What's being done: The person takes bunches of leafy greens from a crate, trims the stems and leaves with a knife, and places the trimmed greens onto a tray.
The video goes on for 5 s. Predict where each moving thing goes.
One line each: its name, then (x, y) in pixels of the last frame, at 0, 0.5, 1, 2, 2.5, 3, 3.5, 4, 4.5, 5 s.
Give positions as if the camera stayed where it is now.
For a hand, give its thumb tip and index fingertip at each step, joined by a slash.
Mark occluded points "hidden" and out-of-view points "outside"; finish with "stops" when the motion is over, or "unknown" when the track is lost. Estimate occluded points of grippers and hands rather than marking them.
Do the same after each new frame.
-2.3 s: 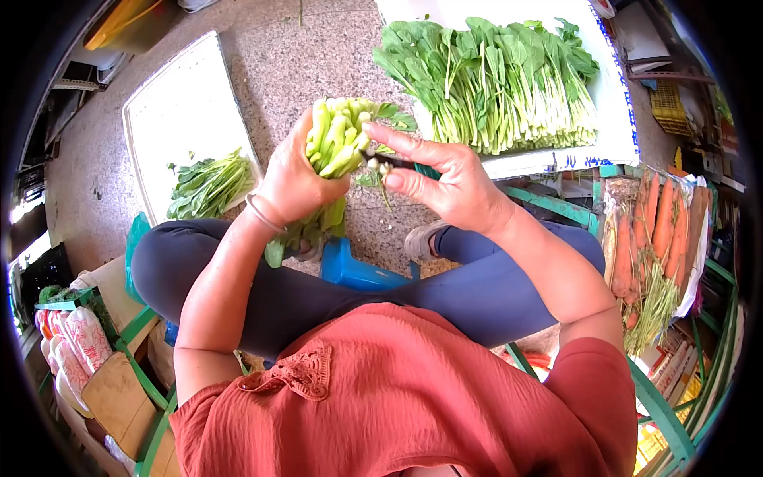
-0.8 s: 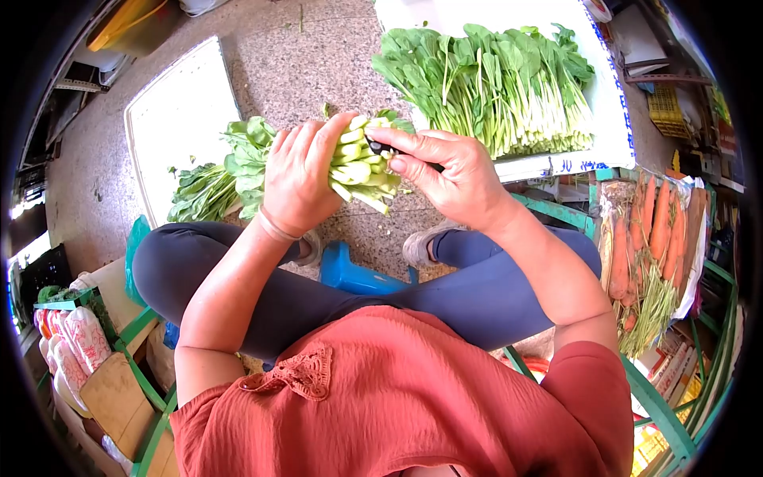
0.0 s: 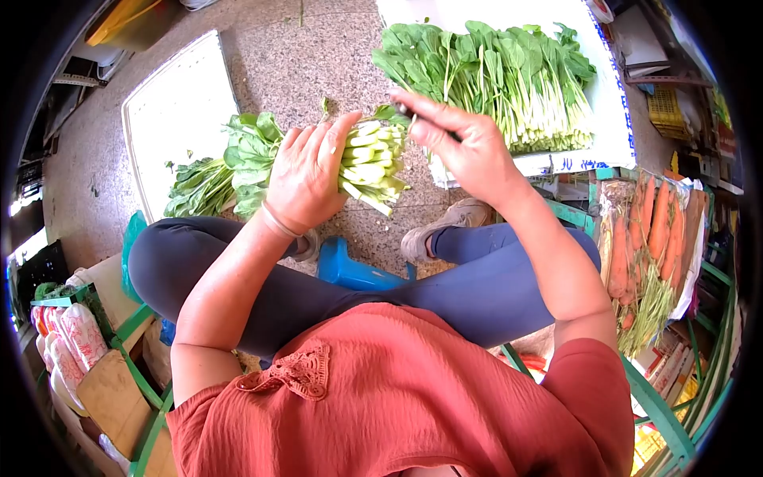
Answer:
small knife with green handle: (420, 119) (406, 182) (398, 137) (475, 112) (413, 120) (452, 102) (425, 147) (448, 114) (309, 56) (202, 107)
bunch of leafy greens: (312, 162) (318, 174) (331, 170) (327, 200) (328, 207) (323, 204) (327, 199) (308, 204) (223, 204) (163, 167)
left hand: (353, 168)/(357, 110) (350, 182)/(370, 119) (355, 183)/(365, 110) (320, 194)/(368, 140) (255, 149)/(325, 112) (250, 120)/(314, 100) (285, 140)/(370, 97) (305, 194)/(362, 132) (273, 183)/(320, 117) (170, 159)/(183, 153)
right hand: (416, 124)/(404, 92) (407, 196)/(375, 170) (406, 151)/(384, 125) (436, 114)/(439, 109) (381, 158)/(376, 137) (412, 117)/(406, 112) (384, 161)/(386, 148) (398, 138)/(402, 117) (246, 146)/(259, 51) (176, 115)/(187, 118)

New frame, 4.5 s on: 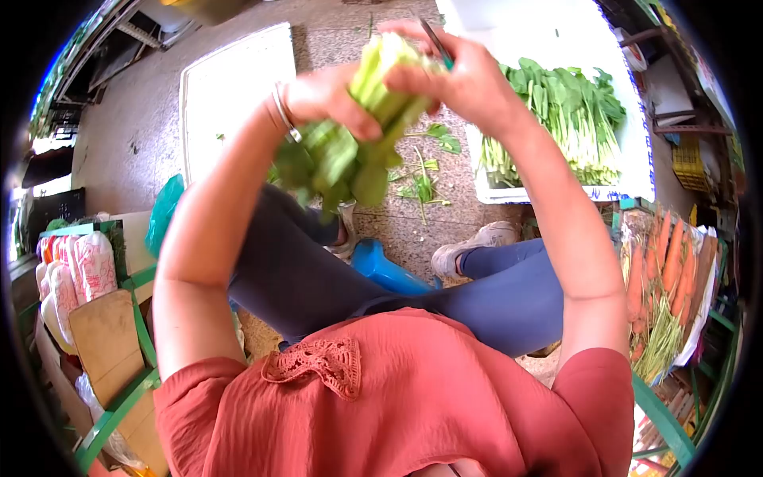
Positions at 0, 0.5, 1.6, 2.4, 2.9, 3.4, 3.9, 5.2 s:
small knife with green handle: (439, 48) (279, 83) hidden hidden hidden (584, 138) hidden hidden
bunch of leafy greens: (355, 125) (234, 134) (259, 131) stops
bunch of leafy greens: hidden hidden hidden hidden (596, 121) (601, 124) (590, 119) (611, 107)
left hand: (376, 139)/(413, 104) (238, 122)/(249, 121) (277, 140)/(269, 114) (331, 78)/(335, 48) (553, 164)/(570, 134) (533, 168)/(545, 134) unknown
right hand: (391, 88)/(388, 35) (255, 82)/(261, 91) (315, 124)/(309, 131) (599, 136)/(604, 144) (572, 146)/(590, 158) (561, 147)/(591, 152) (578, 150)/(592, 155) (619, 146)/(624, 155)

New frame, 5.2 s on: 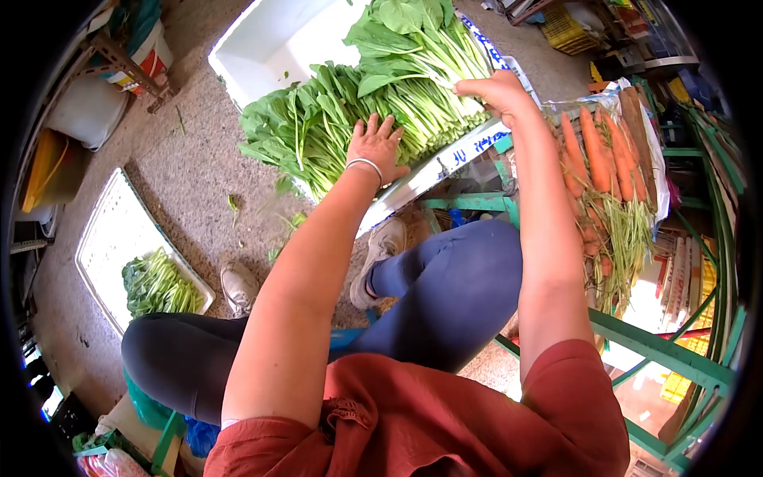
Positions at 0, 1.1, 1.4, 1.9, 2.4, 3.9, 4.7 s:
small knife with green handle: hidden (417, 170) (354, 260) hidden hidden (289, 344) (164, 466)
bunch of leafy greens: (423, 50) (288, 133) (267, 217) (287, 274) (309, 315) (203, 336) (117, 465)
left hand: (406, 169)/(400, 126) (317, 134)/(283, 87) (321, 256)/(279, 176) (267, 273)/(280, 223) (300, 288)/(315, 289) (267, 353)/(226, 289) (157, 464)/(105, 444)
right hand: (456, 89)/(471, 92) (307, 114)/(321, 171) (245, 267)/(327, 292) (252, 212)/(299, 200) (291, 291)/(302, 305) (251, 351)/(243, 330) outside/(143, 468)

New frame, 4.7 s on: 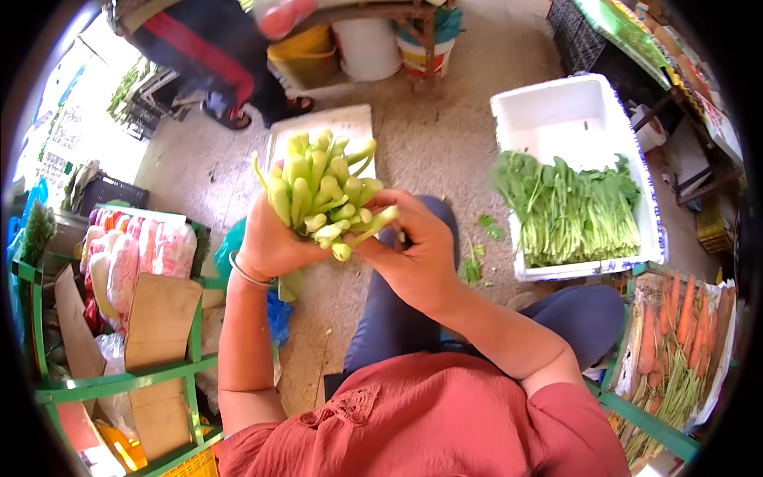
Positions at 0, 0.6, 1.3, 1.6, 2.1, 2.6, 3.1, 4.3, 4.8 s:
small knife with green handle: (402, 236) (470, 265) (476, 264) (476, 264) (489, 271) (478, 257) (478, 240) (485, 259) (487, 254)
bunch of leafy greens: (320, 197) (396, 237) (425, 233) (411, 238) (412, 237) (407, 232) (414, 233) (419, 233) (425, 235)
left hand: (351, 242)/(337, 178) (398, 266)/(399, 212) (416, 251)/(438, 222) (418, 268)/(426, 224) (411, 266)/(421, 219) (404, 257)/(416, 208) (409, 263)/(422, 215) (412, 266)/(426, 213) (415, 267)/(422, 204)
right hand: (356, 239)/(363, 221) (464, 272)/(463, 251) (463, 269)/(463, 236) (465, 268)/(462, 235) (487, 267)/(469, 239) (464, 265)/(460, 228) (470, 243)/(468, 214) (474, 266)/(472, 233) (481, 254)/(482, 232)

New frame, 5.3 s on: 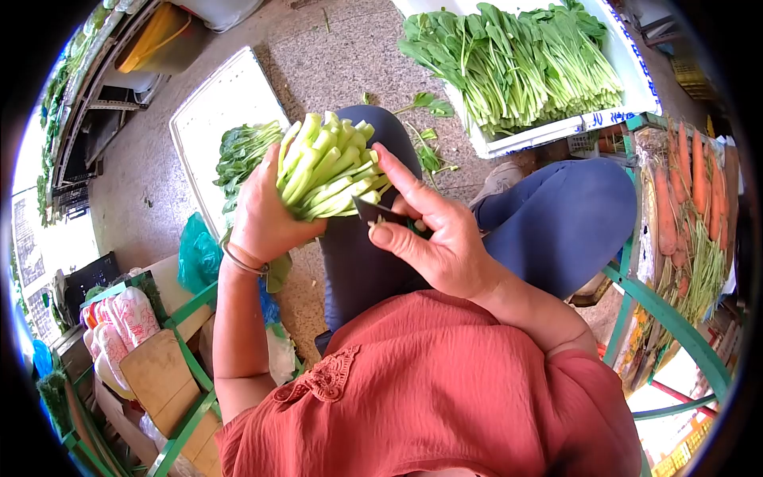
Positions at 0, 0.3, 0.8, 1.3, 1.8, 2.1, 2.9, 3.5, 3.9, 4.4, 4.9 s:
small knife with green handle: (387, 216) (405, 200) (421, 201) (411, 224) (425, 187) (392, 200) (396, 174) (387, 99) (396, 160) (411, 143) (418, 155)
bunch of leafy greens: (322, 173) (320, 175) (326, 177) (333, 178) (335, 191) (320, 193) (324, 195) (331, 190) (337, 187) (345, 183) (347, 181)
left hand: (318, 216)/(286, 139) (321, 215)/(290, 146) (325, 218)/(288, 144) (333, 216)/(303, 152) (336, 217)/(305, 164) (333, 216)/(302, 162) (335, 215)/(318, 154) (335, 209)/(330, 149) (345, 203)/(350, 142) (346, 201)/(357, 138) (346, 199)/(351, 140)
right hand: (375, 244)/(380, 156) (388, 214)/(376, 163) (409, 209)/(399, 153) (396, 240)/(390, 179) (417, 204)/(417, 159) (385, 217)/(368, 158) (382, 186)/(356, 142) (392, 109)/(378, 90) (393, 179)/(371, 137) (399, 156)/(378, 130) (406, 170)/(375, 133)

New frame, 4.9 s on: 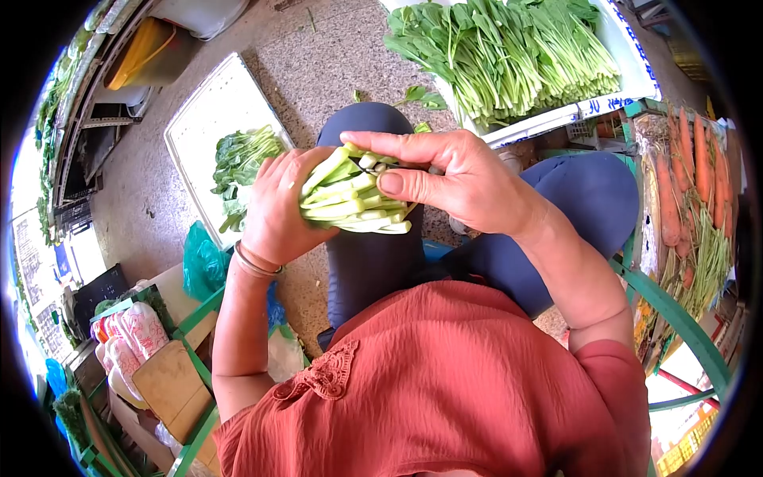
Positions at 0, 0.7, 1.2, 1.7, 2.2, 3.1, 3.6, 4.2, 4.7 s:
small knife with green handle: (396, 167) (404, 195) (415, 127) (416, 213) (394, 182) (342, 113) (388, 35) outside (433, 121)
bunch of leafy greens: (331, 193) (333, 186) (337, 184) (332, 183) (328, 197) (301, 198) (295, 195) (290, 212) (224, 184)
left hand: (334, 210)/(331, 152) (335, 210)/(327, 147) (336, 212)/(332, 143) (339, 211)/(323, 146) (346, 211)/(321, 157) (331, 220)/(302, 144) (319, 216)/(299, 150) (319, 216)/(290, 162) (228, 193)/(215, 160)
right hand: (384, 185)/(351, 146) (394, 215)/(374, 140) (406, 138)/(391, 108) (405, 232)/(404, 161) (397, 223)/(391, 167) (316, 132)/(339, 101) (429, 82)/(460, 54) outside (411, 127)/(415, 122)

